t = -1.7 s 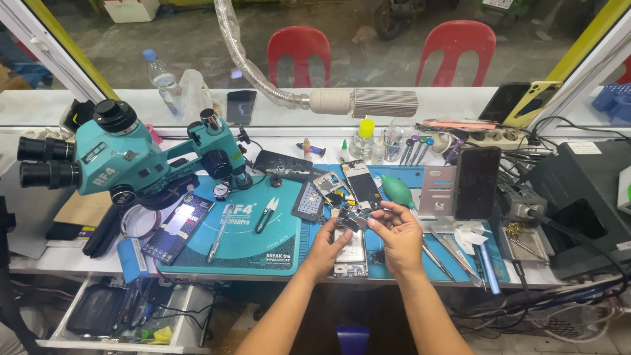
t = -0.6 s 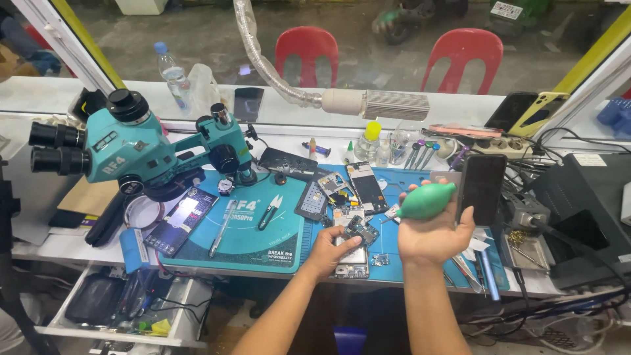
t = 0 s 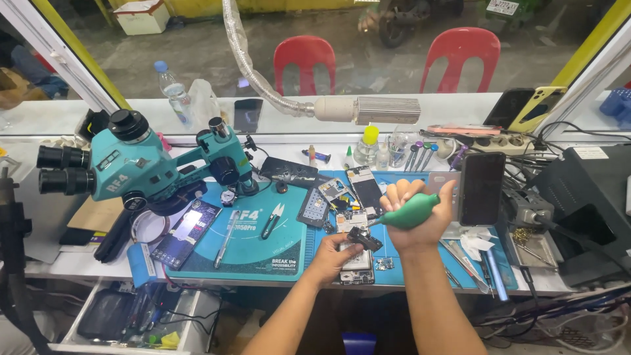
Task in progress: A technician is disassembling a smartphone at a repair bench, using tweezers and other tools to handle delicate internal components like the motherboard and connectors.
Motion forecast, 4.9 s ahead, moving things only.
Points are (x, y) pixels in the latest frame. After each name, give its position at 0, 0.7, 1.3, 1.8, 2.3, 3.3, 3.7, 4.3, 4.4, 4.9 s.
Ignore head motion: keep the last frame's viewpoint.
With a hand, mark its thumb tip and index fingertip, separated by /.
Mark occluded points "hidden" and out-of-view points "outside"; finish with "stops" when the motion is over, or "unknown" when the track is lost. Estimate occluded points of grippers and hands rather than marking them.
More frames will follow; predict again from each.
green rubber air blower: (412, 211) (420, 210) (414, 187) (404, 191) (397, 194) stops
small dark phone motherboard: (364, 240) (364, 244) (365, 236) (360, 232) (370, 237) (368, 240) (372, 241) (360, 234) (364, 234) (380, 220)
left hand: (369, 249)/(366, 247) (369, 253)/(366, 246) (369, 248)/(363, 249) (369, 243)/(361, 248) (368, 248)/(363, 245) (372, 250)/(367, 245) (376, 251)/(371, 247) (368, 246)/(363, 242) (366, 247)/(361, 241) (355, 255)/(331, 210)
right hand: (454, 180)/(410, 203) (446, 179)/(420, 199) (442, 172)/(417, 173) (394, 198)/(396, 174) (376, 247)/(395, 225) (369, 239)/(392, 217) (370, 241)/(393, 219) (371, 239)/(398, 215) (372, 240)/(395, 217) (389, 222)/(407, 209)

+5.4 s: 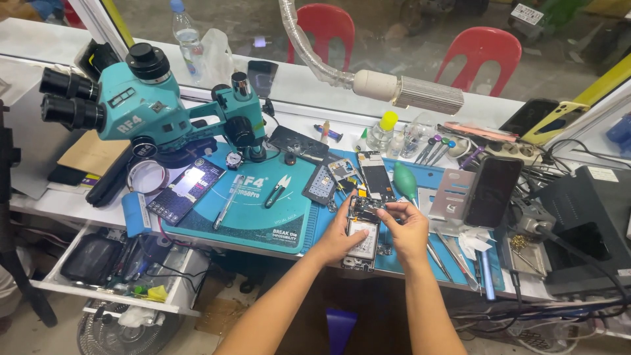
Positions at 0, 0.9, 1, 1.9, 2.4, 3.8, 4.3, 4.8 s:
small dark phone motherboard: (368, 209) (371, 211) (371, 210) (369, 207) (369, 210) (364, 209) (370, 212) (341, 191)
opened smartphone chassis with battery: (362, 234) (365, 237) (365, 236) (364, 233) (363, 235) (357, 239) (364, 234) (347, 215)
left hand: (367, 235)/(357, 190) (373, 237)/(365, 192) (373, 236)/(365, 192) (356, 214)/(361, 191) (359, 217)/(367, 193) (364, 223)/(362, 194) (369, 240)/(362, 191) (350, 210)/(345, 199)
right hand: (377, 210)/(387, 203) (381, 212)/(389, 205) (381, 213)/(389, 206) (390, 218)/(391, 211) (382, 215)/(384, 211) (380, 230)/(371, 206) (369, 226)/(388, 202) (424, 231)/(432, 217)

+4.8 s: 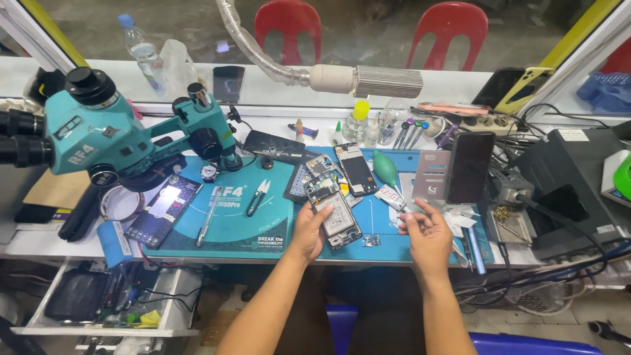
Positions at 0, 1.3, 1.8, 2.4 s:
opened smartphone chassis with battery: (332, 211) (319, 212) (322, 210) (330, 211)
small orange flex cable: hidden hidden (340, 183) (364, 188)
left hand: (333, 206)/(327, 195) (317, 201)/(318, 194) (319, 202)/(319, 194) (330, 207)/(323, 190)
right hand: (408, 217)/(415, 201) (343, 196)/(349, 193) (341, 191)/(347, 191) (367, 209)/(369, 203)

